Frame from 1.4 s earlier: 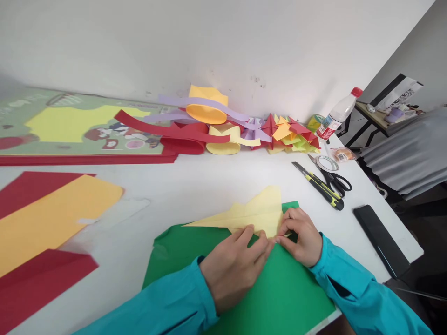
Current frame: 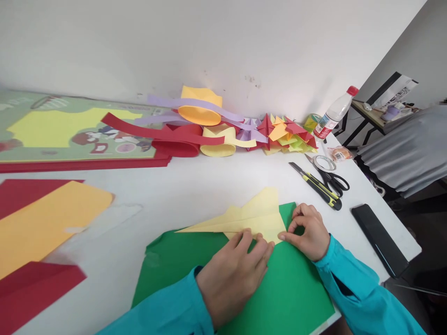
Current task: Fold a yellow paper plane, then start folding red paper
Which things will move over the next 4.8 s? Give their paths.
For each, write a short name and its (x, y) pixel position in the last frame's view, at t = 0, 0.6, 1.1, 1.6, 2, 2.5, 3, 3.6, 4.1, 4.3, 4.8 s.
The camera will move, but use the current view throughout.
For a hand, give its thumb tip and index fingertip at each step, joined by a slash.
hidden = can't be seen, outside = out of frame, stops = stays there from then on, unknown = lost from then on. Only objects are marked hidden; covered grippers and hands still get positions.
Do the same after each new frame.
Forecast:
left hand: (268, 267)/(274, 245) (262, 278)/(266, 263) (264, 281)/(265, 266) (264, 284)/(267, 263) (261, 284)/(262, 268) (261, 283)/(267, 265) (263, 283)/(264, 263) (261, 282)/(265, 264) (262, 280)/(266, 266) (263, 285)/(270, 266) (263, 286)/(279, 259)
right hand: (276, 234)/(289, 236) (281, 237)/(289, 235) (287, 229)/(289, 227) (279, 239)/(287, 227) (284, 236)/(288, 226) (274, 236)/(286, 225) (274, 240)/(284, 224) (289, 234)/(292, 225) (281, 233)/(290, 225) (279, 237)/(289, 226) (282, 235)/(289, 226)

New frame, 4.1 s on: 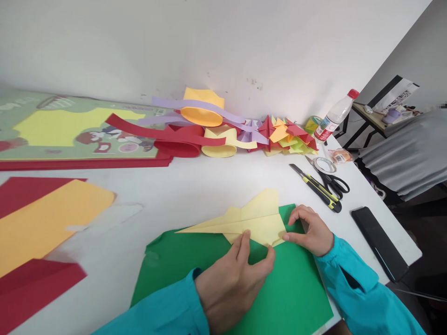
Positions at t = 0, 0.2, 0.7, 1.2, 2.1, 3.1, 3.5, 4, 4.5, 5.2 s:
yellow paper plane: (249, 220) (248, 220) (249, 220) (249, 221) (251, 220) (258, 219) (271, 231) (269, 235) (265, 229) (257, 224)
left hand: (260, 281)/(265, 268) (262, 287)/(269, 268) (262, 288)/(278, 261) (261, 285)/(277, 261) (256, 266)/(265, 253) (222, 225)/(221, 219) (238, 226)/(240, 233) (240, 245)/(245, 240) (232, 241)/(245, 239) (237, 241)/(245, 240)
right hand: (281, 235)/(290, 227) (278, 239)/(288, 228) (281, 237)/(289, 228) (283, 236)/(289, 229) (288, 226)/(294, 227) (284, 219)/(290, 198) (291, 222)/(288, 219) (286, 234)/(282, 233) (288, 234)/(287, 217) (260, 233)/(261, 245)

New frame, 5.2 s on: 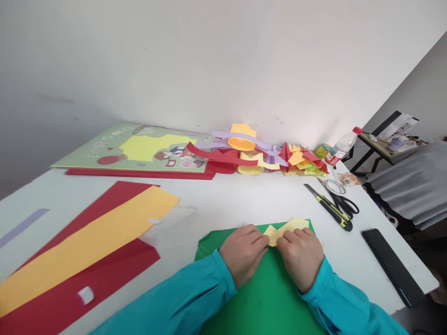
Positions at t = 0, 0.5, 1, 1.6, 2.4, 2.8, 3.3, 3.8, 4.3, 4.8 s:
yellow paper plane: (281, 232) (280, 236) (273, 235) (281, 238) (281, 239) (281, 239) (282, 239) (273, 236) (273, 237) (279, 238)
left hand: (266, 244)/(270, 245) (262, 244)/(265, 249) (264, 241)/(265, 247) (258, 243)/(260, 248) (249, 242)/(247, 246) (243, 240)/(244, 246) (258, 242)/(260, 242) (263, 236)/(265, 243) (262, 239)/(263, 247) (260, 248)/(264, 247)
right hand: (282, 241)/(284, 251) (282, 251)/(288, 252) (274, 239)/(275, 238) (270, 242)/(275, 238) (270, 242)/(277, 237) (271, 242)/(279, 236) (271, 243)/(274, 238) (272, 241)/(277, 236) (273, 238)/(275, 234) (271, 242)/(270, 230)

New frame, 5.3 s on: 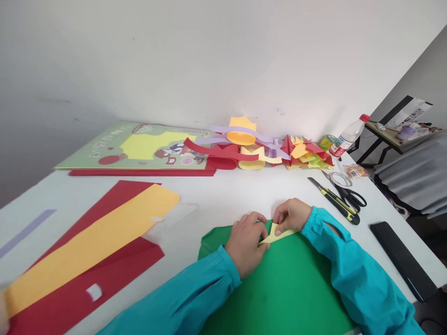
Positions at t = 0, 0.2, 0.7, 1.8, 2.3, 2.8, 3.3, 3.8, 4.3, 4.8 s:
left hand: (264, 245)/(266, 240) (265, 243)/(272, 239) (266, 243)/(268, 247) (254, 249)/(258, 248) (253, 246)/(256, 247) (247, 244)/(257, 244) (255, 258)/(263, 243) (281, 293)/(274, 247) (281, 299)/(274, 246) (248, 230)/(253, 231)
right hand: (275, 238)/(274, 226) (275, 238)/(274, 226) (274, 237)/(274, 226) (275, 227)/(274, 232) (275, 230)/(278, 235) (272, 235)/(279, 236) (276, 235)/(284, 238) (277, 237)/(286, 241) stops

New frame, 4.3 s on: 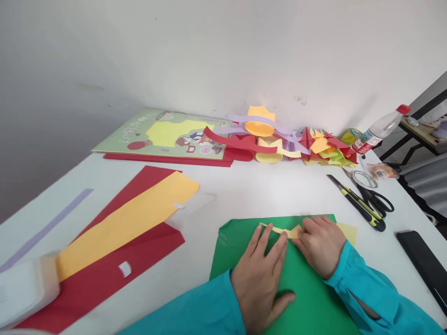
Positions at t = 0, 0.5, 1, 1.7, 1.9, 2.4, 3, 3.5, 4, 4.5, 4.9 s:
left hand: (296, 300)/(290, 244) (265, 226)/(270, 226) (262, 227)/(263, 230) (261, 221)/(262, 227) (261, 230)/(268, 227) (287, 284)/(286, 246) (288, 287)/(288, 244) (286, 286)/(287, 244) (284, 290)/(288, 245) (271, 229)/(274, 225) (268, 231)/(274, 230)

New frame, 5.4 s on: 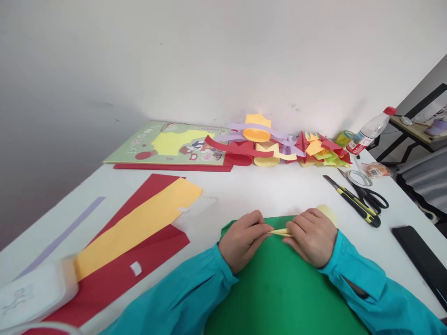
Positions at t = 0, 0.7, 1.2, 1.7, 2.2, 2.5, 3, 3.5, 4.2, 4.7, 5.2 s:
yellow paper plane: (288, 232) (300, 279) (289, 273) (285, 268) (284, 269) (285, 268) (295, 262) (305, 221) (303, 213) (306, 202) (286, 233)
left hand: (269, 232)/(276, 231) (279, 245)/(279, 246) (277, 233)/(277, 238) (270, 223)/(268, 236) (267, 220)/(262, 231) (266, 218)/(263, 229) (275, 230)/(275, 231) (275, 225)/(275, 231) (283, 200)/(284, 204) (314, 185)/(306, 182) (308, 174)/(303, 181)
right hand: (283, 234)/(290, 232) (286, 257)/(284, 280) (276, 251)/(276, 254) (271, 244)/(277, 249) (269, 245)/(276, 249) (270, 244)/(278, 249) (286, 244)/(284, 251) (293, 239)/(280, 226) (295, 213)/(295, 192) (299, 187)/(291, 194) (288, 213)/(279, 212)

